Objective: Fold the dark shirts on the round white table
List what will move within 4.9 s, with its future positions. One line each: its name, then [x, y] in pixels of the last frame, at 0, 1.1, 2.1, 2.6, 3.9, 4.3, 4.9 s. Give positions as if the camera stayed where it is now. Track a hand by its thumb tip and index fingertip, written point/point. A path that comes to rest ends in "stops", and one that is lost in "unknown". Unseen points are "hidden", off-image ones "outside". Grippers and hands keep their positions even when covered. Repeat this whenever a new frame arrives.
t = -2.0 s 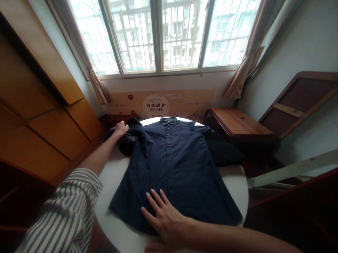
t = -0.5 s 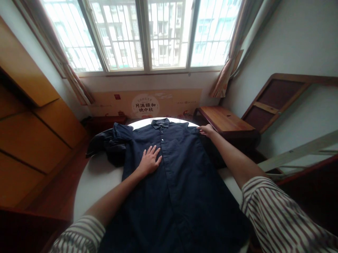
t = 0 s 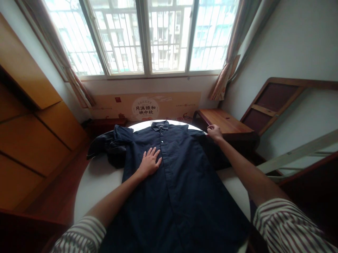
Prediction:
navy short-sleeved button-up shirt: [167, 174] [166, 174] [170, 182] [170, 184] [169, 190] [166, 181] [167, 180]
right hand: [207, 129]/[206, 128] [207, 127]/[209, 125] [247, 237]/[228, 220] [249, 222]/[236, 212] [216, 163]/[216, 163] [202, 130]/[204, 131] [188, 133]/[191, 134]

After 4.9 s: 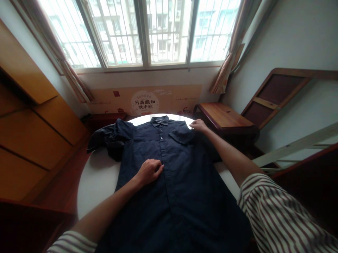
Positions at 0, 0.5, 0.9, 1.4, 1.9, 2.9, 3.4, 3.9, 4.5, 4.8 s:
left hand: [163, 166]/[160, 170] [163, 167]/[160, 171] [163, 167]/[160, 170] [163, 167]/[160, 170] [162, 165]/[159, 169] [147, 139]/[147, 136] [153, 146]/[153, 136] unknown
right hand: [188, 126]/[190, 128] [183, 123]/[186, 123] [186, 128]/[187, 126] [194, 135]/[189, 132] [192, 135]/[189, 130] unknown

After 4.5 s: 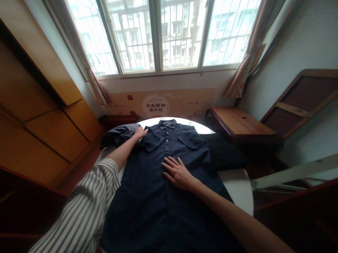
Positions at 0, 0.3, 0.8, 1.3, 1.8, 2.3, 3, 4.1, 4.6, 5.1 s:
navy short-sleeved button-up shirt: [166, 174] [166, 173] [166, 175] [168, 180] [167, 183] [166, 183] [166, 180] [167, 174] [149, 177] [146, 176]
left hand: [147, 130]/[144, 130] [143, 129]/[141, 129] [151, 139]/[152, 136] outside/[117, 238] [97, 229]/[111, 227] [103, 245]/[102, 252] [225, 242]/[262, 243] [224, 235]/[230, 238] [125, 238]/[139, 225] [110, 241]/[98, 252]
right hand: [164, 175]/[162, 164] [164, 175]/[161, 164] [166, 178]/[163, 167] outside/[211, 233] outside/[239, 237] [261, 238]/[245, 216] [199, 136]/[199, 138] [186, 126]/[186, 122] [156, 115]/[157, 115] [140, 130]/[141, 130]

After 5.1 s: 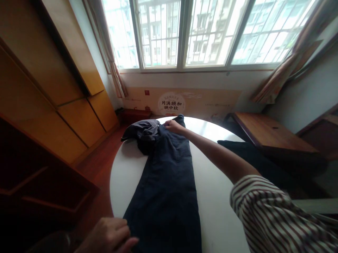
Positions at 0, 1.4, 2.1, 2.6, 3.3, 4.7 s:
navy short-sleeved button-up shirt: [169, 177] [168, 183] [168, 184] [174, 172] [187, 177] [187, 181]
left hand: [135, 238]/[124, 247] [149, 181]/[145, 168] [178, 133]/[179, 134] [186, 129]/[179, 125] [196, 153]/[196, 152] [161, 222]/[170, 220]
right hand: [162, 128]/[163, 127] outside [190, 219]/[187, 199] [194, 252]/[181, 243] [231, 249]/[222, 231] outside/[206, 238]

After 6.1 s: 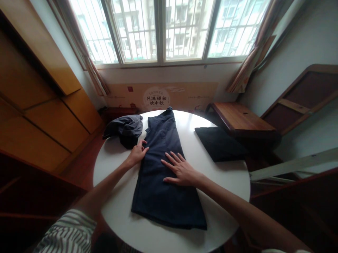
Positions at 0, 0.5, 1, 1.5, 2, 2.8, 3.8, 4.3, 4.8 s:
navy short-sleeved button-up shirt: [165, 162] [163, 160] [165, 163] [164, 163] [166, 161] [165, 162] [166, 163] [166, 160] [163, 145]
left hand: [148, 148]/[147, 144] [146, 135]/[146, 132] [144, 136]/[147, 135] [145, 137]/[149, 135] [144, 136]/[148, 135] [151, 145]/[145, 136] [144, 205]/[154, 203] [138, 152]/[140, 150] [149, 126]/[149, 128]
right hand: [165, 182]/[161, 161] [162, 236]/[148, 206] [157, 134]/[157, 130] [160, 177]/[154, 161] [146, 177]/[140, 168] [187, 166]/[184, 162] [202, 193]/[193, 194] [204, 143]/[201, 140] [170, 116]/[171, 114]

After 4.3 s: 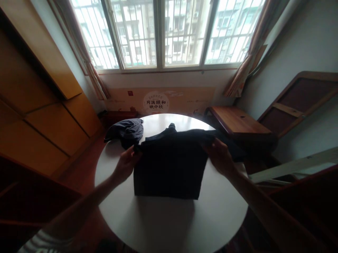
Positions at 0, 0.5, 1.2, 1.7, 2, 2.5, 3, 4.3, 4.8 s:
navy short-sleeved button-up shirt: [169, 162] [164, 147] [163, 150] [163, 150] [163, 150] [163, 149] [164, 150] [173, 149] [172, 151]
left hand: [140, 155]/[142, 153] [150, 129]/[149, 131] [177, 134]/[178, 128] [174, 130]/[175, 124] [162, 139]/[162, 133] [151, 142]/[144, 137] [157, 145]/[153, 135] [157, 139]/[153, 131] [156, 140]/[151, 138]
right hand: [204, 145]/[201, 142] [171, 120]/[172, 117] [160, 171]/[161, 156] [165, 171]/[163, 165] [166, 151]/[166, 143] [177, 140]/[181, 138] [174, 145]/[175, 144] [185, 145]/[186, 132] [185, 142]/[186, 137]

